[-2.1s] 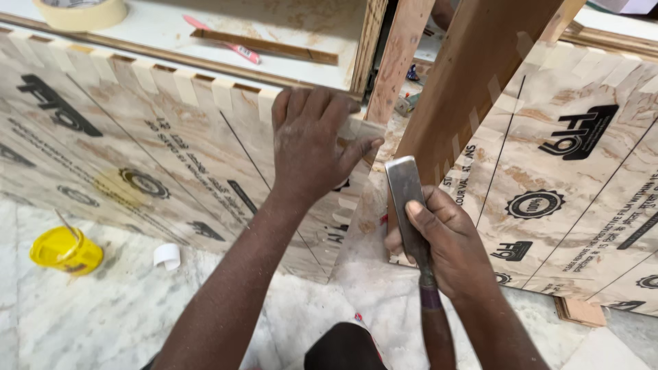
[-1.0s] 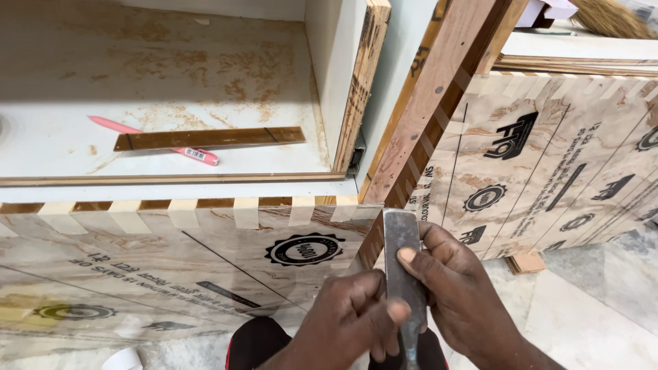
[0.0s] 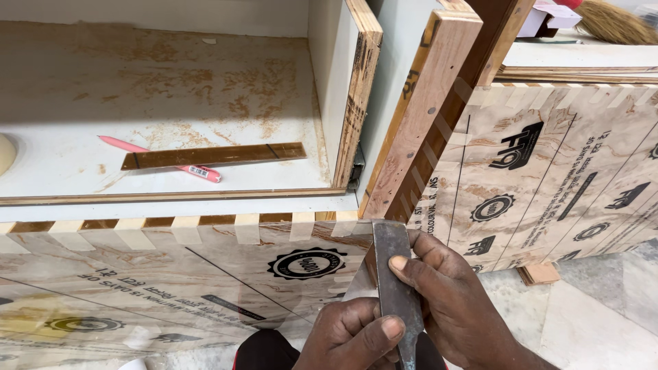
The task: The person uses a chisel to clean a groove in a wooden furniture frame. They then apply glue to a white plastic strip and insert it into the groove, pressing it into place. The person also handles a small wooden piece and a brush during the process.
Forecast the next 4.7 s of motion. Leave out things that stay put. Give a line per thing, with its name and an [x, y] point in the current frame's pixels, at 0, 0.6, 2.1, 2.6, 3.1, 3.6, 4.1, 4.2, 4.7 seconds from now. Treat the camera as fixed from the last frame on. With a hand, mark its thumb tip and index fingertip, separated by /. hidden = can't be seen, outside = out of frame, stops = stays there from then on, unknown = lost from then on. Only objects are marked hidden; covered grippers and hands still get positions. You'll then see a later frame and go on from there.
wood-handled steel chisel: [406, 337] [412, 333] [432, 338] [420, 334] [425, 331] [439, 319] [461, 330] [462, 334] [453, 338]
left hand: [392, 313]/[402, 338] [396, 310]/[410, 337] [417, 323]/[422, 342] [405, 316]/[411, 337] [412, 317]/[416, 336] [435, 325]/[416, 330] [395, 209]/[414, 196] [363, 212]/[350, 219] [365, 229]/[369, 223]
right hand: [401, 257]/[381, 248] [409, 258]/[390, 246] [424, 255]/[402, 241] [407, 251]/[390, 244] [403, 248]/[386, 237] [448, 247]/[426, 226] [442, 255]/[416, 255] [443, 260]/[417, 261] [429, 268]/[409, 272]

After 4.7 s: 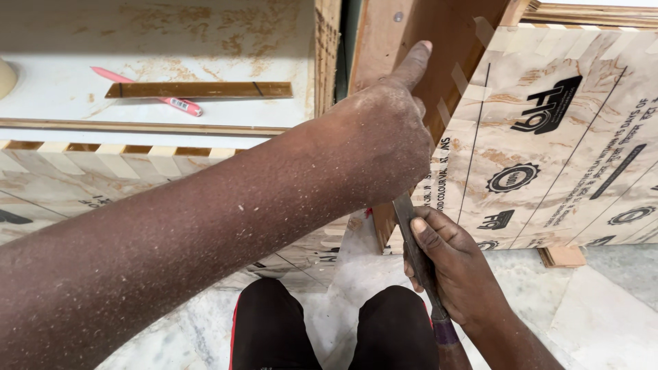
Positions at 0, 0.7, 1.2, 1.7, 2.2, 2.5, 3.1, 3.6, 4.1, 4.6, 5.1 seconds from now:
wood-handled steel chisel: [434, 292] [428, 284] [406, 288] [324, 287] [299, 269] [294, 266] [294, 266] [301, 269] [319, 274] [352, 277] [375, 295]
left hand: [350, 170]/[355, 164] [394, 179]/[368, 157] [343, 187]/[337, 174] [331, 256]/[313, 233] [311, 277]/[309, 223] [306, 273]/[304, 220] [307, 273]/[305, 220] [315, 277]/[311, 221] [332, 273]/[327, 221] [361, 271]/[358, 222] [351, 189]/[352, 172]
right hand: [419, 221]/[399, 225] [417, 216]/[403, 226] [403, 227]/[397, 229] [354, 227]/[351, 217] [348, 215]/[341, 205] [343, 211]/[335, 200] [344, 210]/[336, 203] [351, 212]/[342, 204] [360, 211]/[354, 204] [390, 210]/[384, 202] [404, 231]/[397, 226]

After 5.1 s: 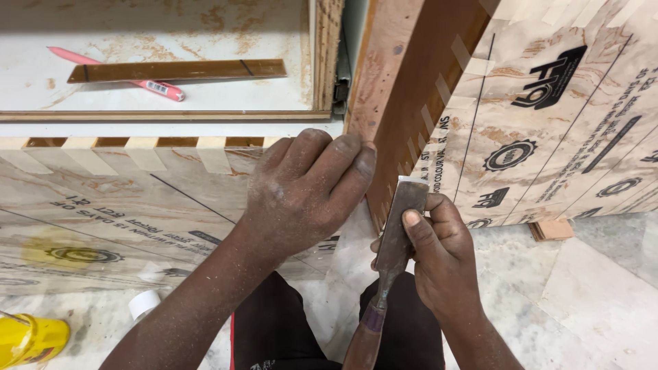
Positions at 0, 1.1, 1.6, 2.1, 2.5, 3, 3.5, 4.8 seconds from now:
wood-handled steel chisel: [386, 280] [385, 281] [382, 283] [373, 285] [371, 289] [385, 285] [459, 256] [457, 171]
left hand: [359, 170]/[362, 151] [358, 162]/[359, 154] [351, 149]/[349, 134] [326, 145]/[317, 119] [348, 154]/[350, 137] [211, 87]/[215, 87] [358, 213]/[342, 196] [370, 148]/[331, 132]
right hand: [414, 212]/[405, 207] [411, 217]/[398, 212] [406, 217]/[394, 217] [392, 219]/[383, 216] [390, 222]/[381, 218] [400, 219]/[390, 217] [421, 178]/[400, 183] [398, 130]/[388, 148]

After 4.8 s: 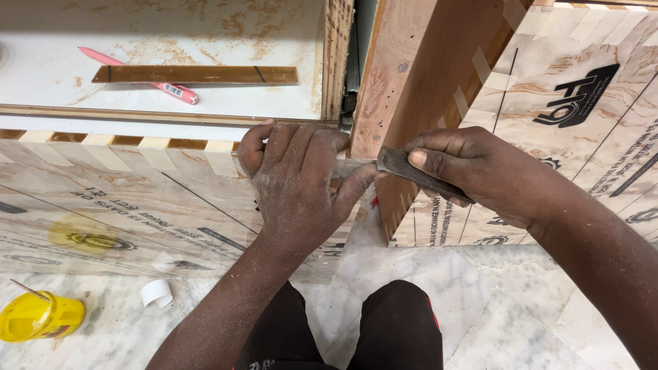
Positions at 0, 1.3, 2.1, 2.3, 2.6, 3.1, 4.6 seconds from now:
wood-handled steel chisel: [468, 197] [471, 242] [435, 293] [430, 294] [425, 297] [423, 295] [402, 289]
left hand: [378, 168]/[339, 150] [359, 154]/[344, 142] [353, 166]/[334, 145] [353, 168]/[336, 139] [356, 166]/[338, 143] [350, 165]/[342, 143] [381, 117]/[347, 119]
right hand: [408, 152]/[399, 168] [446, 169]/[427, 189] [408, 223]/[395, 241] [405, 224]/[387, 242] [401, 229]/[384, 247] [402, 233]/[391, 249] [403, 245]/[388, 256]

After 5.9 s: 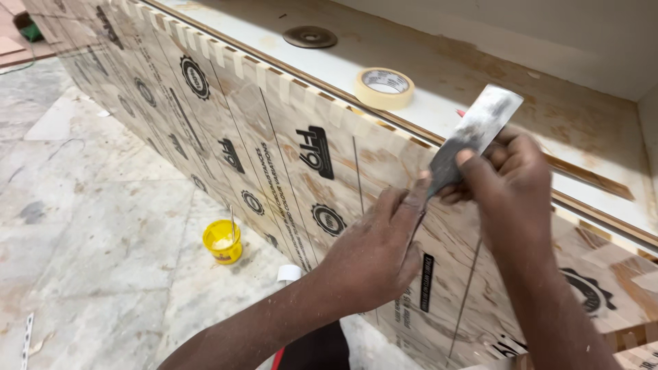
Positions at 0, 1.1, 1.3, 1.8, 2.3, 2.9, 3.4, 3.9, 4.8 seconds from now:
wood-handled steel chisel: [428, 190] [422, 97] stops
glossy gold edging strip: [563, 168] [563, 168] [563, 168] [548, 168] [572, 178] [583, 296] [549, 286] [530, 285] [585, 345]
left hand: [416, 252]/[416, 175] [391, 133]/[383, 73] [359, 143]/[353, 143] [428, 259]/[441, 242] [469, 180]/[469, 135] [530, 260]/[527, 243] [502, 252]/[502, 239] [477, 253]/[478, 239] [510, 331]/[521, 298]
right hand: [467, 155]/[477, 140] [448, 72]/[451, 70] [532, 89]/[526, 87] [572, 183]/[568, 150] [624, 213]/[628, 185] outside outside [602, 332]/[617, 323] outside

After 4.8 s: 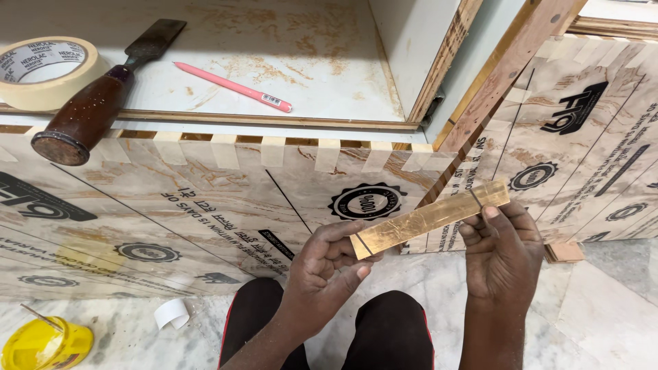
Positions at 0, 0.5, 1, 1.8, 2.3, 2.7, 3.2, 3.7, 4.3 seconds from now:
glossy gold edging strip: [430, 218] [413, 267] [414, 271] [413, 261] [416, 269] [413, 273] [415, 258] [565, 52] [510, 74]
left hand: [366, 268]/[361, 227] [411, 299]/[407, 253] [410, 297]/[409, 258] [381, 284]/[381, 282] [389, 320]/[386, 320] [392, 331]/[388, 329] [392, 306]/[390, 304] [465, 145]/[458, 134] [454, 133]/[446, 128]
right hand: [493, 209]/[495, 200] [429, 263]/[422, 257] [429, 266]/[424, 263] [430, 261]/[436, 255] [432, 255]/[437, 243] [430, 256]/[433, 243] [426, 257]/[428, 246] [496, 123]/[515, 118] [472, 121]/[505, 106]

